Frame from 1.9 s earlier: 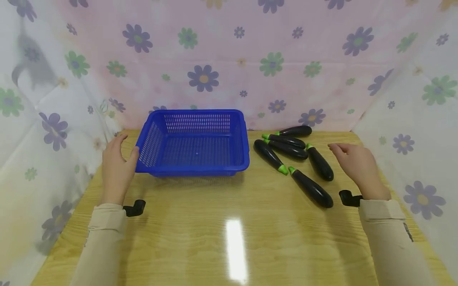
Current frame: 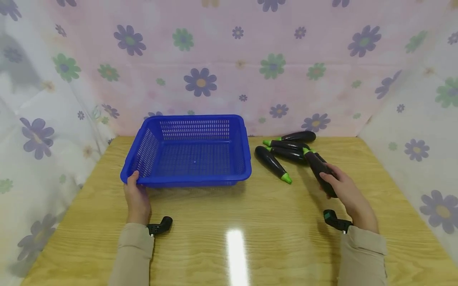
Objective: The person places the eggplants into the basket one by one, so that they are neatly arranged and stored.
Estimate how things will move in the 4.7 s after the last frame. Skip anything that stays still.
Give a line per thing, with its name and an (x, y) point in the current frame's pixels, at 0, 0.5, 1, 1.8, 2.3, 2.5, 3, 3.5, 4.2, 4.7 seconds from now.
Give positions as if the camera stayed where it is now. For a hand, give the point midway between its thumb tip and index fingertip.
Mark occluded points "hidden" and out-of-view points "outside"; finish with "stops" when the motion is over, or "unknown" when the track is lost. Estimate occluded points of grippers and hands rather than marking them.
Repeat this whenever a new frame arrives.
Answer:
dark purple eggplant: (321, 172) (311, 149) (292, 146) (269, 134) (244, 141) (239, 143) (230, 150) (222, 157) (223, 164) (218, 169)
right hand: (327, 168) (321, 150) (303, 150) (282, 144) (263, 148) (258, 148) (248, 152) (235, 159) (232, 163) (234, 167)

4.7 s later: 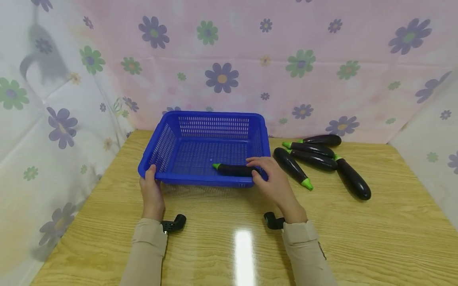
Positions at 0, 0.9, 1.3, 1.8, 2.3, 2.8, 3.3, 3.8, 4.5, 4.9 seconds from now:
dark purple eggplant: (236, 170) (236, 161) stops
dark purple eggplant: (292, 167) (292, 167) (292, 167) (292, 167) (292, 167) (292, 167) (289, 163) (291, 162) (291, 156) (293, 152)
right hand: (254, 169) (260, 165) (268, 159) (282, 155) (302, 156) (305, 160) (302, 169) (304, 169) (310, 157) (314, 154)

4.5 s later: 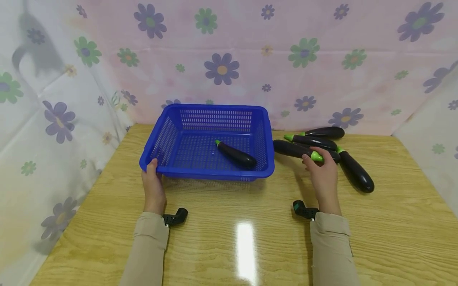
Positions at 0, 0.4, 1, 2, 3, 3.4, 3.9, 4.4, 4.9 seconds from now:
dark purple eggplant: (296, 150) (297, 146) (298, 139) (285, 137) (270, 140) (266, 141) (258, 144) (253, 149) (252, 154)
right hand: (313, 151) (317, 147) (317, 145) (305, 141) (293, 142) (285, 144) (274, 147) (268, 148) (267, 150)

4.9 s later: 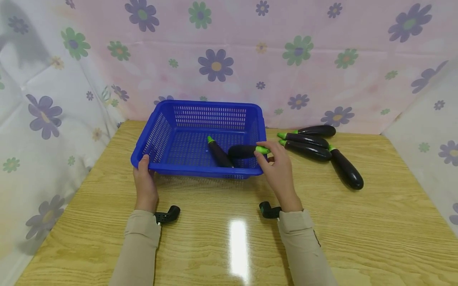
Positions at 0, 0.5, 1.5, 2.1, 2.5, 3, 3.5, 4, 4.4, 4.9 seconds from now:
right hand: (261, 148) (260, 149) (260, 149) (265, 148) (273, 146) (286, 145) (302, 147) (315, 150) (320, 150) (321, 149)

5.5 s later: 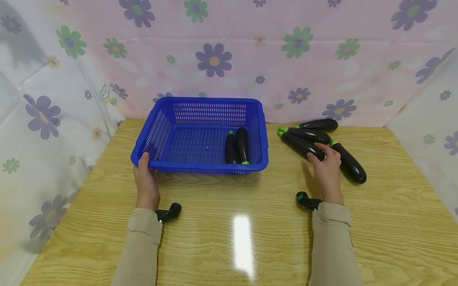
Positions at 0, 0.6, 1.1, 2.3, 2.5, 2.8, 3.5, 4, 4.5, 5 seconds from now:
dark purple eggplant: (302, 146) (297, 148) (296, 146) (300, 131) (302, 129) (300, 129) (283, 133) (266, 137) (252, 141) (247, 147)
right hand: (318, 147) (312, 150) (313, 144) (323, 130) (326, 129) (324, 126) (307, 125) (287, 128) (271, 132) (262, 135)

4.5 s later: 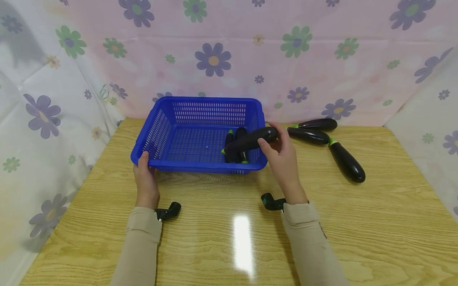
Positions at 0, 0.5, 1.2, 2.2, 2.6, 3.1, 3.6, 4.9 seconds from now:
dark purple eggplant: (250, 141) (245, 146) (243, 150) (238, 155) (203, 159) stops
right hand: (270, 131) (261, 135) (255, 141) (250, 148) (249, 151) (251, 149) (259, 146) (291, 141)

